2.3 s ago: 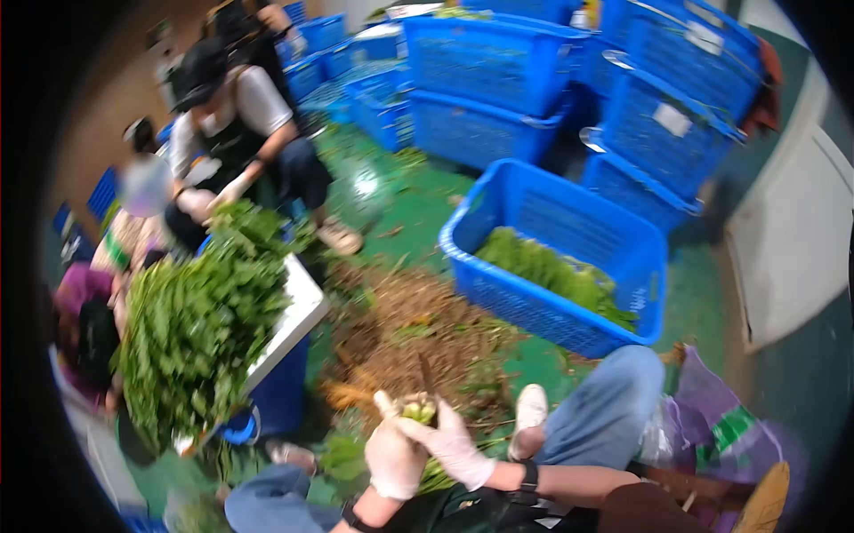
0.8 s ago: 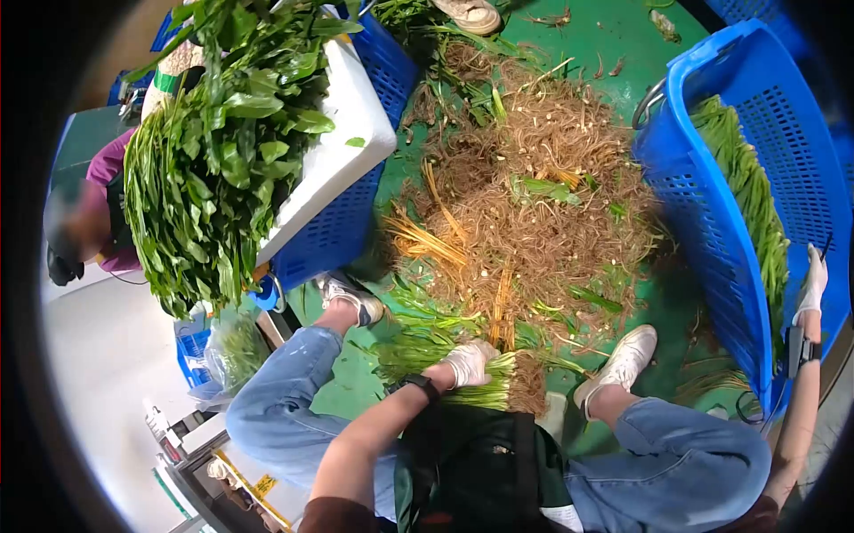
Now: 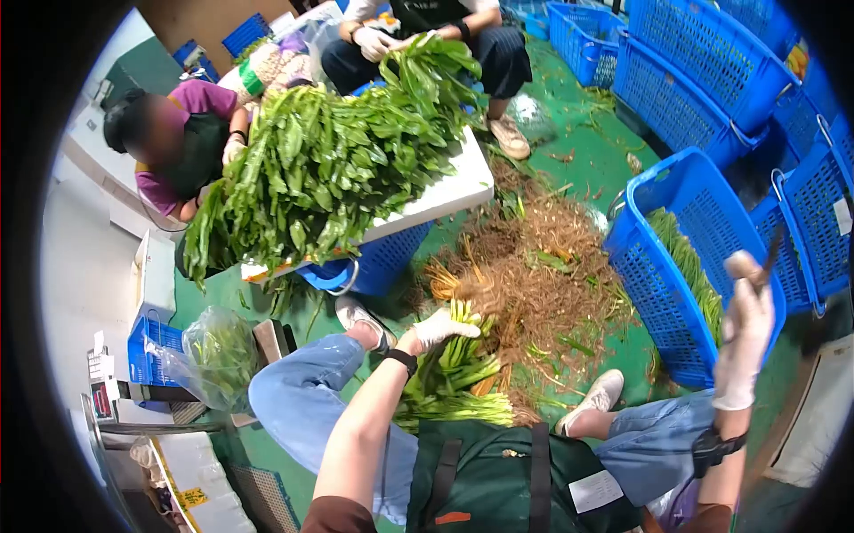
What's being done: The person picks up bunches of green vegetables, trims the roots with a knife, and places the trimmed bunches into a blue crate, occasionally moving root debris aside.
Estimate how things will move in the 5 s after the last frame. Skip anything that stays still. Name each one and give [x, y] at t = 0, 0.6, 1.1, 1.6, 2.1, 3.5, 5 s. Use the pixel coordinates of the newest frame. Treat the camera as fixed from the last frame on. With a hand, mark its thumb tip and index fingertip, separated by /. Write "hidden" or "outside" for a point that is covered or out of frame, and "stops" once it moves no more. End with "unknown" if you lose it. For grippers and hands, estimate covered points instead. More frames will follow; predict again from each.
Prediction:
small knife: [770, 260] [572, 333] [559, 339] [563, 336] [583, 330] [591, 320] [580, 341]
bunch of long green leaves: [448, 354] [490, 393] [484, 390] [479, 386] [495, 394] [488, 401] [478, 406]
left hand: [479, 336]/[481, 326] [534, 364]/[535, 344] [530, 355]/[535, 333] [523, 358]/[529, 324] [526, 348]/[531, 341] [542, 365]/[548, 348] [528, 398]/[540, 367]
right hand: [743, 279]/[737, 261] [539, 337]/[550, 328] [566, 344]/[566, 336] [568, 339]/[566, 337] [557, 326]/[560, 318] [586, 329]/[590, 311] [577, 352]/[575, 349]

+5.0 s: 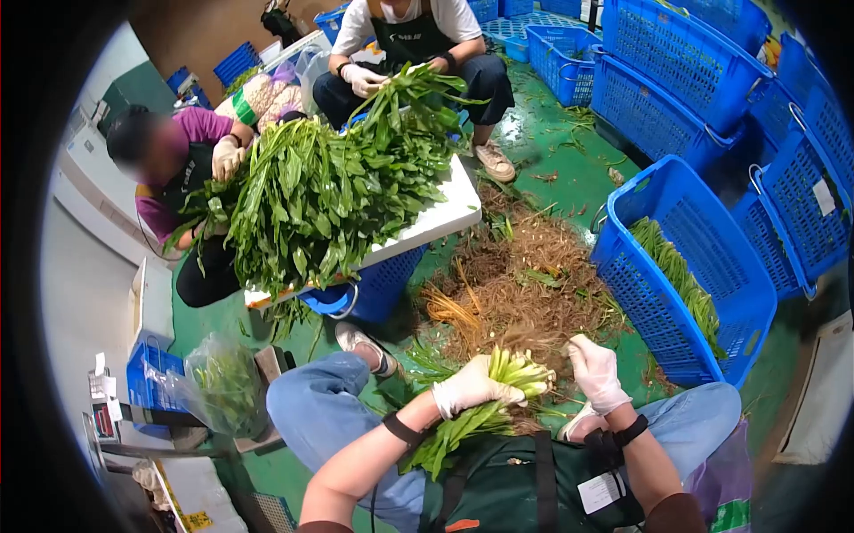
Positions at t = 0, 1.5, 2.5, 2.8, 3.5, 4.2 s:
small knife: [571, 346] [531, 364] [543, 349] [546, 364] [539, 369] [565, 371]
left hand: [525, 399]/[534, 371] [529, 396]/[530, 379] [531, 426]/[542, 398] [530, 430]/[543, 400] [523, 426]/[541, 396] [520, 393]/[529, 353]
right hand: [569, 357]/[567, 355] [549, 370]/[548, 366] [542, 355]/[539, 353] [532, 370]/[539, 368] [551, 368]/[532, 366] [565, 371]/[572, 354]

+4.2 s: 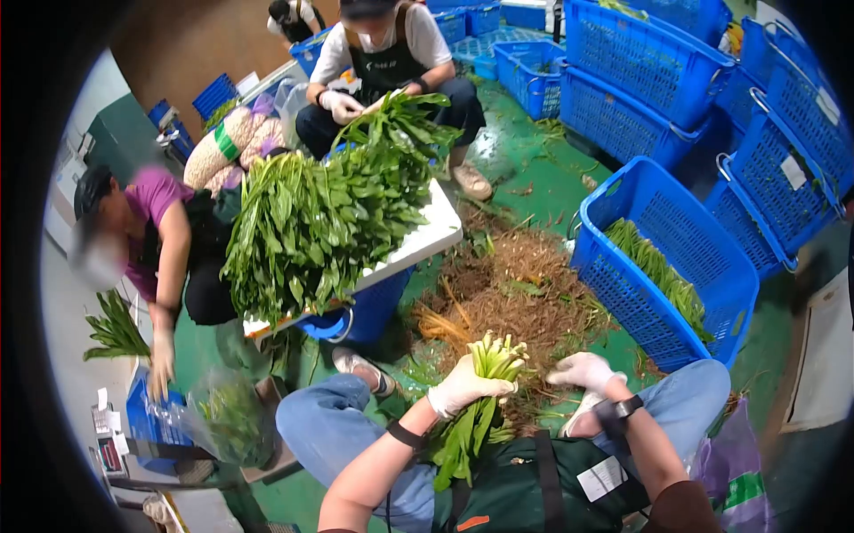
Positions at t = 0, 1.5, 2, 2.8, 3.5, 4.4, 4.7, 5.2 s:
small knife: [555, 370] hidden [768, 193] [676, 233] [661, 232] [482, 307] [523, 266] [557, 253]
bunch of long green leaves: [474, 410] [446, 324] [625, 189] [626, 258] [639, 254] stops
bunch of long green leaves: hidden hidden hidden hidden [460, 405] [460, 405] [460, 405] [440, 402]
left hand: [512, 389]/[517, 354] [496, 312]/[446, 264] [490, 323]/[461, 267] [493, 330]/[499, 302] [478, 331]/[474, 304] [465, 313]/[467, 306] [474, 344]/[457, 316] [476, 394]/[470, 378]
right hand: [555, 370]/[561, 354] [457, 310]/[478, 281] [727, 173]/[734, 179] [658, 232]/[663, 241] [656, 235]/[666, 241] [508, 331]/[496, 316] [542, 287]/[533, 268] [570, 265]/[562, 247]

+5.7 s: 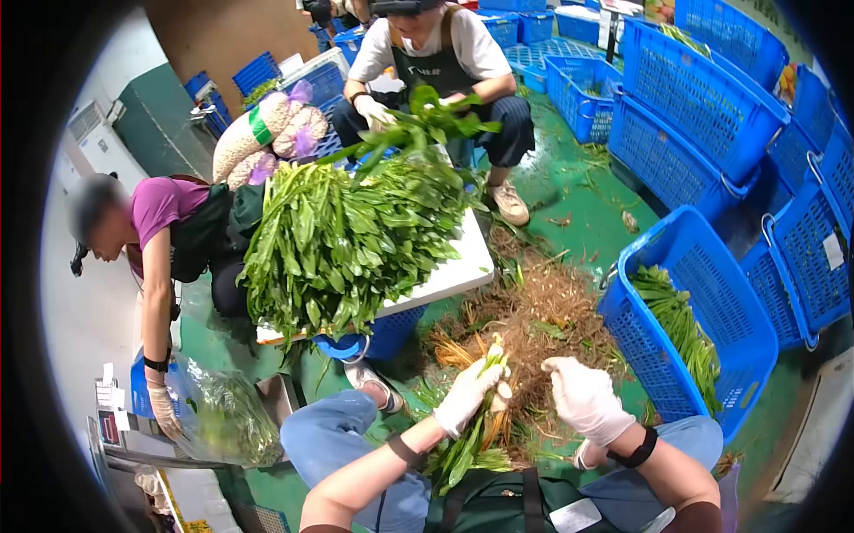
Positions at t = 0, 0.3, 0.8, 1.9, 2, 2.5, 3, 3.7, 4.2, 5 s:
small knife: [544, 366] [535, 363] [553, 336] [551, 366] [577, 388] [593, 356] [582, 364] [556, 365] [552, 351] [563, 357]
bunch of long green leaves: [472, 420] [481, 425] [505, 419] [496, 433] [485, 423] [456, 452] [447, 455] [448, 423] [492, 431] [500, 431]
left hand: [501, 369]/[509, 370] [511, 374]/[521, 373] [532, 378]/[538, 370] [523, 376]/[529, 386] [515, 376]/[520, 373] [490, 457]/[485, 446] [494, 477]/[494, 458] [476, 386]/[476, 386] [533, 398]/[532, 392] [516, 381]/[526, 373]
right hand: [556, 375]/[552, 363] [542, 375]/[539, 363] [538, 360]/[543, 351] [557, 380]/[561, 378] [574, 391]/[582, 393] [598, 358]/[601, 355] [592, 368]/[594, 368] [567, 381]/[565, 373] [536, 373]/[555, 341] [566, 365]/[565, 351]

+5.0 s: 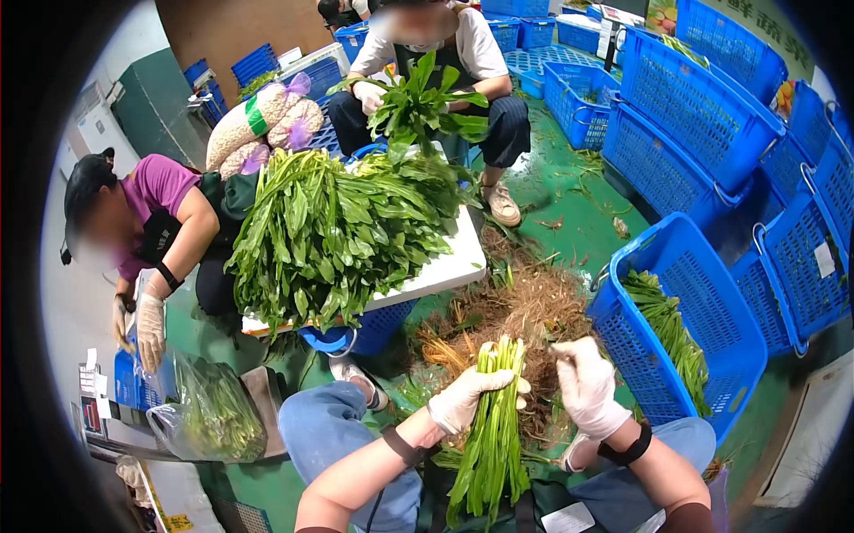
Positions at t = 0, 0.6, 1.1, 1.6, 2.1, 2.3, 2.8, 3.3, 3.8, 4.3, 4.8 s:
small knife: [558, 352] [564, 348] [547, 372] [544, 370] [573, 371] [572, 359] [593, 331] [556, 369] [571, 402] [545, 339] [535, 357]
bunch of long green leaves: [492, 426] [506, 434] [489, 441] [494, 439] [486, 424] [492, 412] [506, 423] [489, 423] [478, 393] [500, 428] [498, 397]
left hand: [509, 376]/[519, 369] [531, 392]/[546, 382] [514, 379]/[532, 384] [529, 394]/[545, 399] [522, 411]/[529, 391] [524, 406]/[526, 388] [542, 425]/[543, 390] [527, 405]/[526, 376] [509, 395]/[507, 361] [531, 391]/[539, 386] [531, 389]/[495, 325]
right hand: [561, 359]/[560, 346] [546, 358]/[552, 355] [552, 379]/[550, 369] [551, 384]/[551, 376] [573, 377]/[576, 378] [573, 365]/[571, 358] [574, 353]/[570, 355] [560, 380]/[558, 370] [580, 406]/[584, 410] [526, 361]/[526, 354] [505, 386]/[518, 339]

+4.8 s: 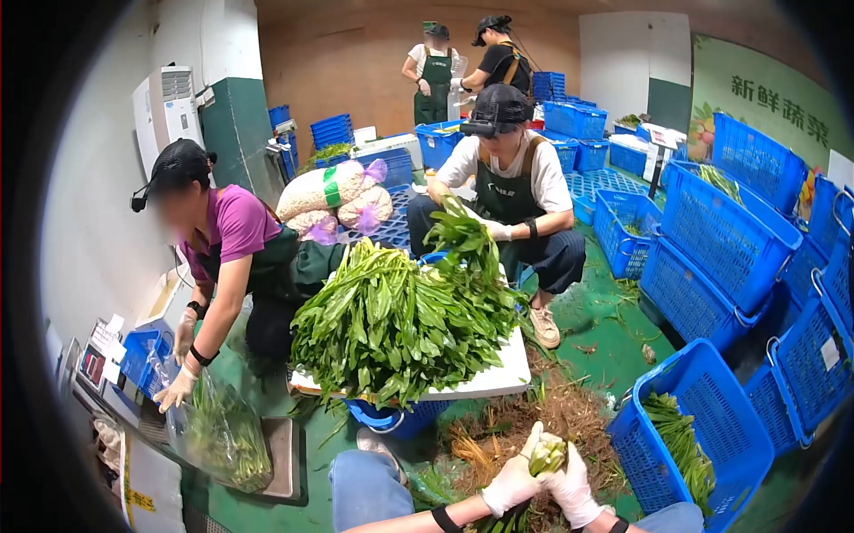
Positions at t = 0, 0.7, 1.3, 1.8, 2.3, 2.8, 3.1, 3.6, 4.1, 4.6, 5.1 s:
small knife: [566, 450] [740, 373] [711, 437] [709, 459] hidden hidden hidden [558, 452] [554, 460] [572, 447] [579, 444]
bunch of long green leaves: [527, 482] [651, 436] [676, 429] stops
bunch of long green leaves: outside outside outside outside outside outside [461, 527] [462, 511] [484, 504] [495, 516] [501, 516]
left hand: [556, 478]/[535, 427] [561, 489]/[569, 440] [502, 487]/[502, 472] [489, 521]/[489, 518] outside outside outside/[485, 526] [498, 481]/[509, 468] [530, 469]/[537, 459] [534, 480]/[541, 483] [532, 483]/[541, 478]
right hand: [541, 468]/[554, 437] [704, 386]/[709, 386] [711, 435]/[711, 437] [711, 451]/[712, 455] [733, 428]/[739, 417] [715, 429]/[722, 407] [670, 427]/[669, 410] [559, 464]/[554, 455] [557, 465]/[557, 457] stops

